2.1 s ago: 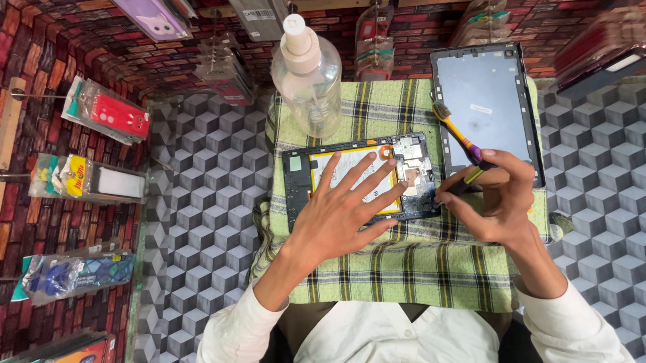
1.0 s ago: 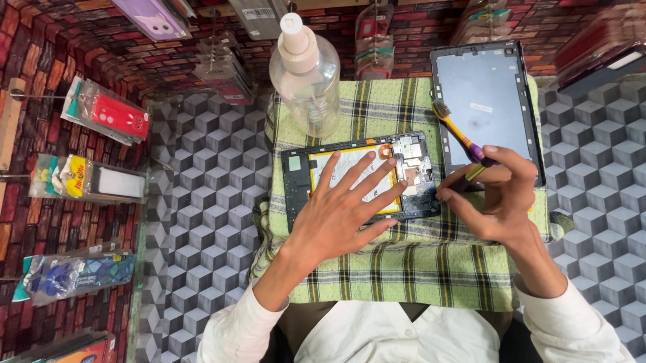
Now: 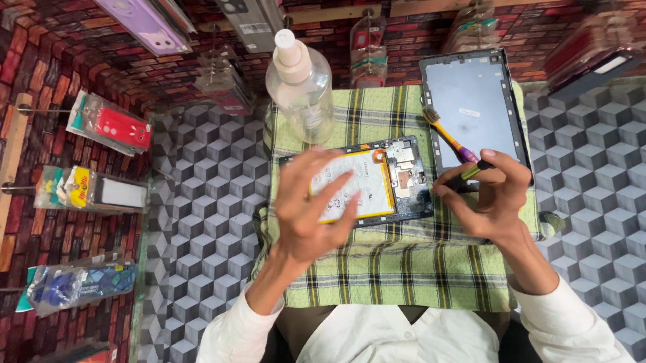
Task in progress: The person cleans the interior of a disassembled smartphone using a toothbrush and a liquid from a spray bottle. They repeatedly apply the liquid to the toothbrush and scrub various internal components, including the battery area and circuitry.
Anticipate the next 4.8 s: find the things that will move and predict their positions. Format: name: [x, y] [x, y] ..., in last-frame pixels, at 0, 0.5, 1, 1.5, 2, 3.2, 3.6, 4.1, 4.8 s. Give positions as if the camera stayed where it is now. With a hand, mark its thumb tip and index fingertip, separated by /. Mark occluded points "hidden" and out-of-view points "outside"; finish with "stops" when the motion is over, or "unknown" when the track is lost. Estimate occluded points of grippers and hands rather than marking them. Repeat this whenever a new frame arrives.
clear spray bottle with white nozzle: [301, 93] [303, 83] [354, 113] [392, 133] [412, 140] [397, 150] [466, 156] [498, 190] [523, 167]
black and green precision screwdriver: [463, 177] [460, 173] [465, 162] [537, 135] [488, 98] [459, 119] stops
left hand: [357, 196]/[348, 174] [338, 106]/[238, 47] [377, 143]/[335, 81] [402, 153]/[380, 91] [417, 172]/[396, 99] [427, 190]/[380, 110] [467, 217]/[436, 121] [480, 251]/[432, 155] [472, 270]/[435, 163]
right hand: [446, 188]/[485, 152] [440, 185]/[480, 148] [442, 172]/[489, 139] [502, 140]/[563, 113] [484, 123]/[478, 57] [443, 237]/[542, 148] [423, 192]/[555, 108] [523, 214]/[602, 101] [516, 175]/[628, 75]

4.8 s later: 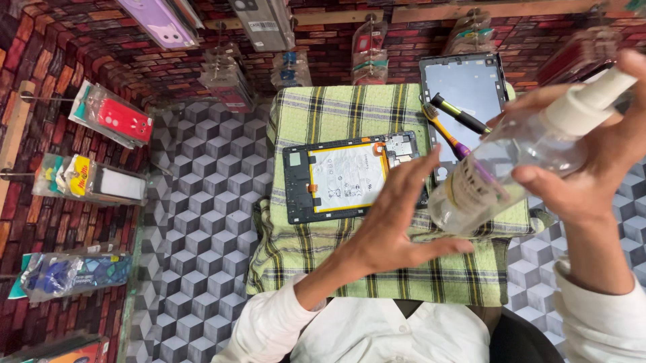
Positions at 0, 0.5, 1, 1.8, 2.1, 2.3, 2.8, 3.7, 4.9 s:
clear spray bottle with white nozzle: [515, 161] [500, 141] [460, 154] [468, 176] [467, 182] [471, 186] [477, 189] [491, 201] [486, 204]
left hand: [466, 258]/[432, 155] [397, 178]/[388, 136] [396, 179]/[388, 136] [408, 191]/[390, 138] [406, 189]/[390, 139] [407, 189]/[390, 138] [404, 187]/[390, 139] [400, 188]/[388, 146] [398, 187]/[389, 150]
right hand: [509, 168]/[610, 73] [469, 146]/[545, 49] [422, 157]/[428, 66] [421, 162]/[411, 95] [418, 166]/[410, 104] [419, 175]/[403, 115] [427, 182]/[407, 126] [438, 198]/[408, 141] [434, 200]/[403, 148]

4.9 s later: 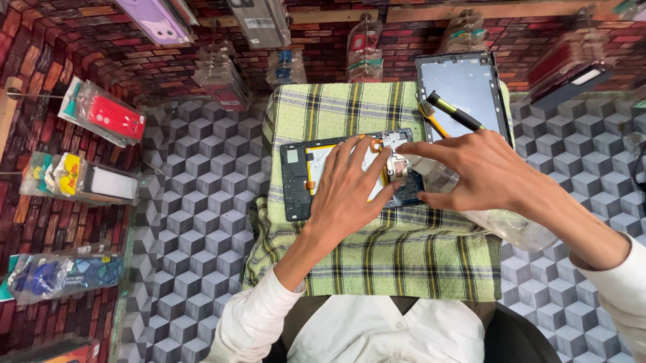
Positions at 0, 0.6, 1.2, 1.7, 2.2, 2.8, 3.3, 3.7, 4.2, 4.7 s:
clear spray bottle with white nozzle: [480, 202] [489, 201] [486, 196] [492, 203] [486, 202] [491, 205] [502, 177] [445, 74] [381, 77] [378, 75]
left hand: [394, 185]/[384, 149] [392, 185]/[384, 149] [396, 201]/[382, 143] [395, 199]/[375, 140] [394, 200]/[374, 141] [394, 200]/[374, 141] [394, 199]/[379, 141] stops
right hand: [429, 198]/[399, 146] [433, 198]/[409, 137] [434, 190]/[410, 132] [431, 197]/[410, 142] [425, 191]/[409, 134] [427, 195]/[413, 142] [446, 164]/[452, 98] [446, 48]/outside [366, 53]/[384, 1] [366, 83]/outside

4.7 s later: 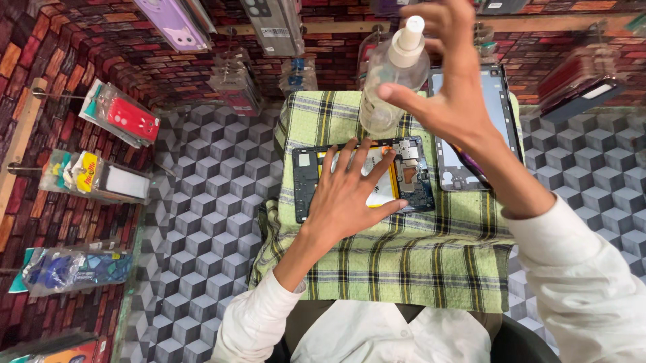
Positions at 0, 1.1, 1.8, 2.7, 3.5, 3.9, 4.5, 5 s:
black and green precision screwdriver: hidden [499, 104] [454, 155] [441, 169] [462, 169] [459, 164] [464, 156] [460, 157]
right hand: [384, 89]/[442, 5] [492, 128]/[499, 104] [444, 152]/[449, 150] [431, 167]/[441, 163] [459, 157]/[467, 166] [445, 160]/[457, 158] [452, 160]/[502, 138] [447, 162]/[489, 148]

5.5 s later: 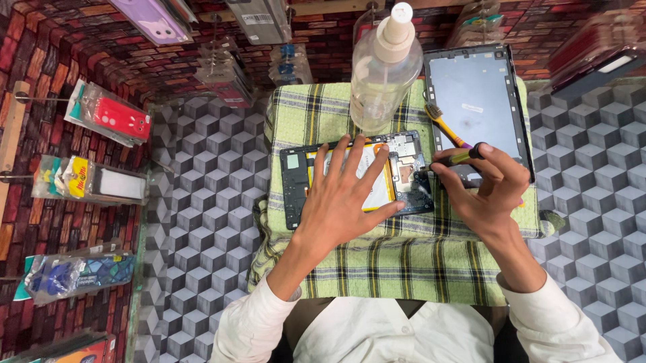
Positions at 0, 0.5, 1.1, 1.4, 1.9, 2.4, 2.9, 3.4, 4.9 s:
right hand: [438, 165]/[482, 147] [439, 163]/[482, 147] [437, 162]/[481, 141] [433, 163]/[477, 141] [432, 164]/[475, 143] [434, 164]/[478, 142] [433, 163]/[475, 133] [431, 164]/[475, 142] [431, 165]/[477, 141]

